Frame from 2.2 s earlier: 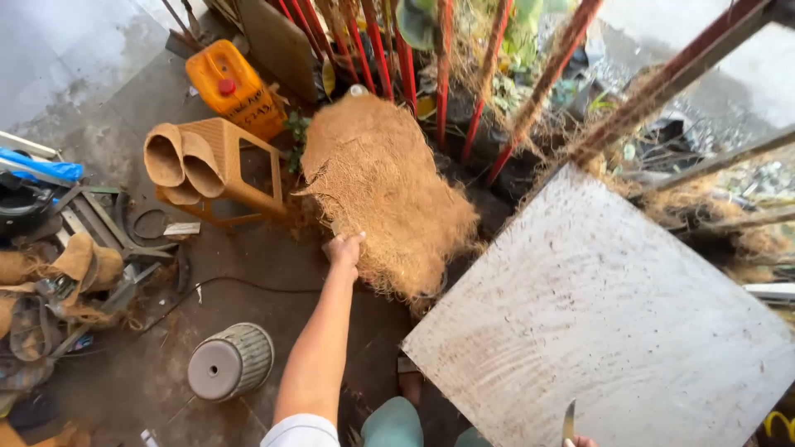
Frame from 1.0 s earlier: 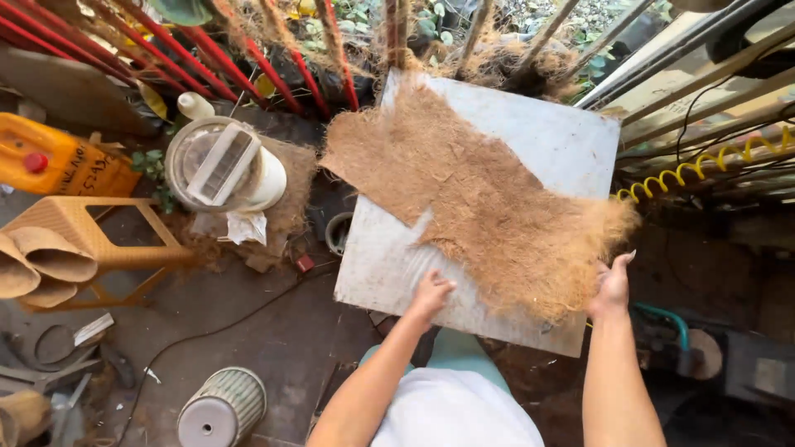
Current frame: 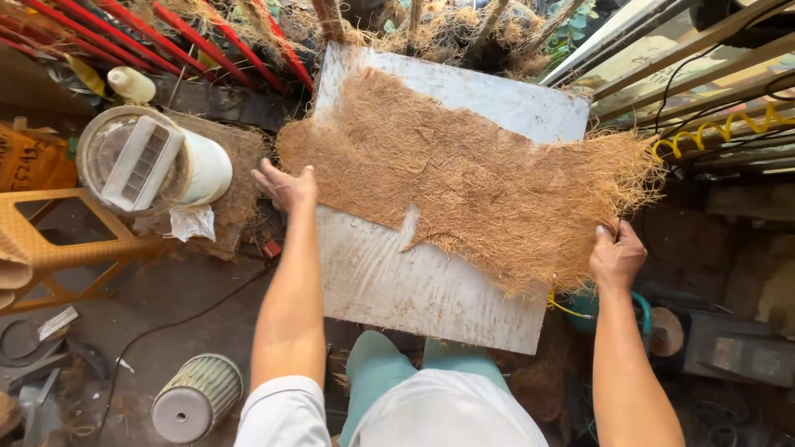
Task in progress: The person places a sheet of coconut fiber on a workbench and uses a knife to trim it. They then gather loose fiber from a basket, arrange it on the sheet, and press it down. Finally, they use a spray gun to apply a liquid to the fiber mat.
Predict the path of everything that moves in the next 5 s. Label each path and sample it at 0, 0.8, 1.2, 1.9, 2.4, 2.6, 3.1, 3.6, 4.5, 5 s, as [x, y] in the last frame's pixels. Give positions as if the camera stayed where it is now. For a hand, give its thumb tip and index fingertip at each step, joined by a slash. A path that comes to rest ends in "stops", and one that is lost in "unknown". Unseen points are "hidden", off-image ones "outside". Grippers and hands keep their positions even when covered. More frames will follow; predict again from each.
coconut fiber sheet: [460, 180] [426, 170] stops
black-handled knife: hidden hidden [465, 279] [453, 166] [455, 166] [453, 165] [454, 163] [469, 158] [321, 441] outside
left hand: [308, 166]/[266, 162] [348, 224]/[328, 208] [475, 299]/[452, 261] [463, 199]/[452, 201] [464, 201]/[454, 201] [464, 201]/[454, 201] [466, 196]/[453, 198] [477, 186]/[472, 181] [299, 446]/[304, 442] outside
right hand: [602, 229]/[605, 228] [576, 216]/[589, 214] [457, 232]/[461, 233] [479, 199]/[485, 196] [485, 199]/[486, 193] [489, 194]/[490, 191] [519, 194]/[520, 189] [488, 197]/[484, 198] [359, 423]/[361, 415] outside

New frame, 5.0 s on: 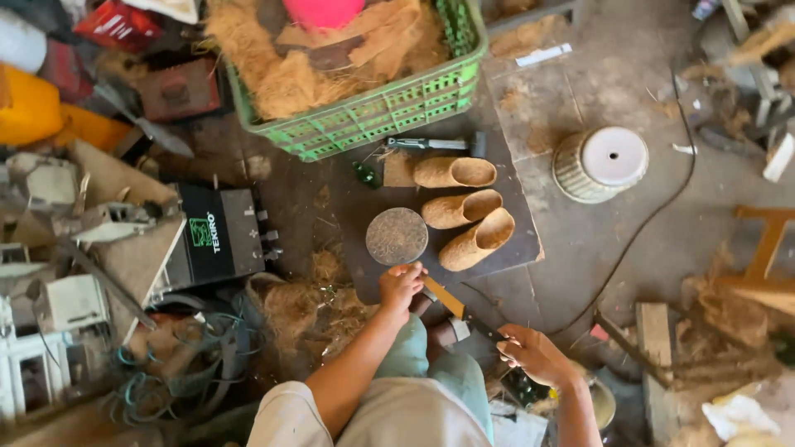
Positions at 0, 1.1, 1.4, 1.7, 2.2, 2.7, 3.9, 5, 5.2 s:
clump of loose coconut fiber: [292, 87] [292, 87] [291, 84] [318, 87] [399, 95] [568, 319] outside outside outside
left hand: [421, 261]/[422, 271] [281, 121]/[250, 91] [270, 120]/[242, 86] [290, 115]/[271, 69] [299, 95]/[272, 75] [587, 320]/[590, 293] outside outside outside
right hand: [501, 345]/[498, 348] [325, 98]/[329, 54] [294, 115]/[294, 66] [321, 99]/[315, 93] [412, 96]/[405, 89] [554, 335]/[553, 329] outside outside outside

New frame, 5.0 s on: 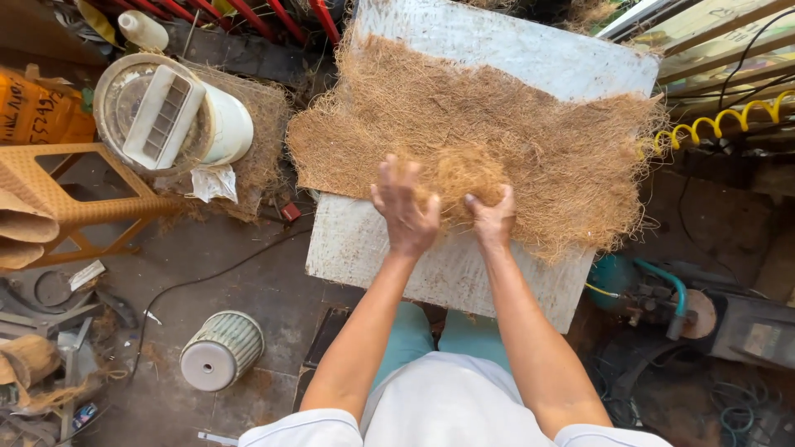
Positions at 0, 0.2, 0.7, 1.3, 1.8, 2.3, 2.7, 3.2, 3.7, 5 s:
clump of loose coconut fiber: [462, 180] [450, 182] [467, 178] [480, 180] [458, 172] [446, 152] [446, 139] [455, 136] [455, 131] [438, 143]
left hand: [431, 195]/[420, 162] [428, 207]/[430, 204] [444, 190]/[435, 180] [463, 206]/[463, 163] [469, 222]/[459, 185] [460, 220]/[448, 186] [480, 194]/[473, 165] [460, 182]/[462, 165] [451, 199]/[446, 189] [418, 303]/[409, 288]
right hand: [461, 197]/[485, 185] [454, 200]/[470, 188] [504, 179]/[508, 176] [517, 176]/[522, 154] [473, 170]/[472, 143] [456, 117]/[455, 113] [434, 95]/[440, 101] [450, 70]/[455, 78] [462, 66]/[464, 73] [473, 205]/[474, 168]

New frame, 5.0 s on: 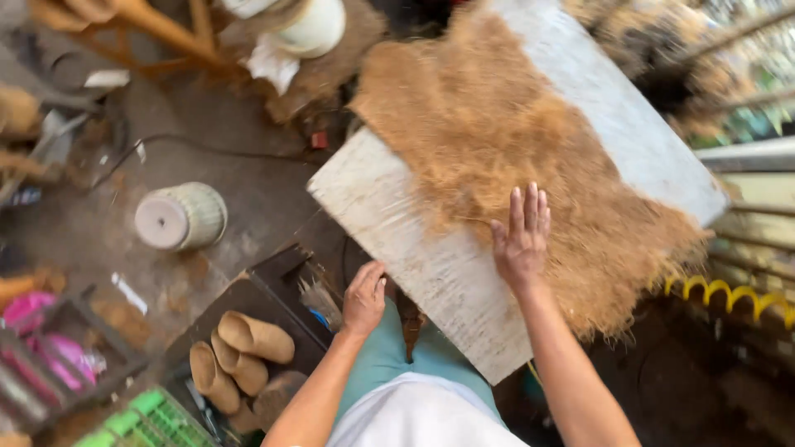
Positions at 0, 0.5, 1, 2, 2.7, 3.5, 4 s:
left hand: [382, 281]/[384, 263] [317, 369]/[311, 364] outside outside outside outside outside

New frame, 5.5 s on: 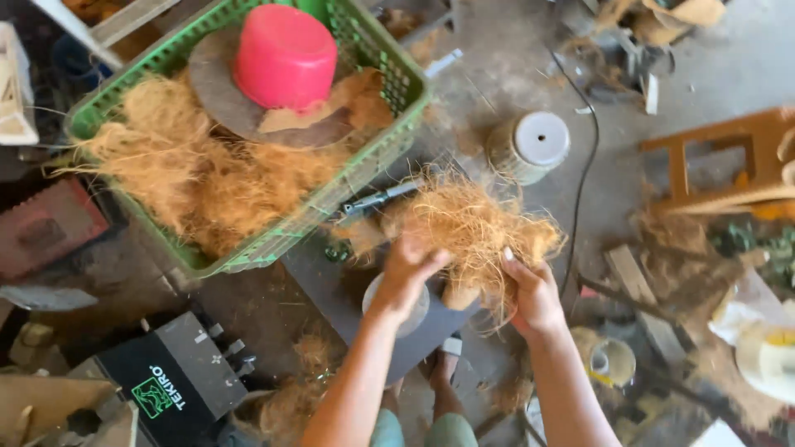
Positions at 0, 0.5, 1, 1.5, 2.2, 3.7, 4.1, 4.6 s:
clump of loose coconut fiber: [475, 236] outside outside outside outside outside outside outside
left hand: [449, 249]/[418, 208] outside/[647, 445] outside outside outside outside outside outside
right hand: [503, 261]/[500, 262] outside outside outside outside outside outside outside

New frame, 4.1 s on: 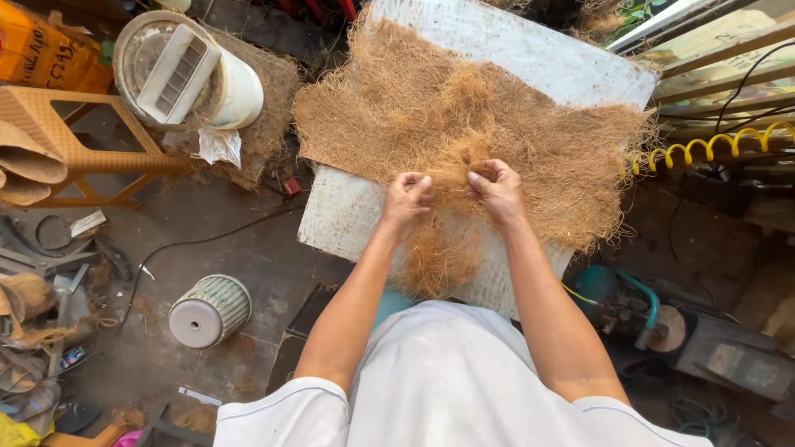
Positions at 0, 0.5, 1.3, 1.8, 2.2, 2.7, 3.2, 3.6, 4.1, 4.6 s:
clump of loose coconut fiber: [443, 223] [441, 225] [445, 219] [445, 218] [457, 222] [468, 221] [461, 251] stops
left hand: [427, 179]/[421, 177] [434, 193]/[436, 187] [428, 178]/[416, 174] [411, 179]/[402, 174] [420, 192]/[416, 172] [510, 189]/[506, 178] [507, 183]/[497, 180] [459, 146]/[450, 149] [406, 152]/[403, 147] [511, 201]/[510, 197]
right hand: [469, 177]/[474, 168] [438, 189]/[439, 185] [468, 169]/[475, 166] [509, 166]/[515, 169] [537, 190]/[544, 181] [519, 182]/[525, 174] [508, 187]/[523, 158] [513, 164]/[511, 159] [521, 156]/[530, 128] [511, 208]/[519, 184]

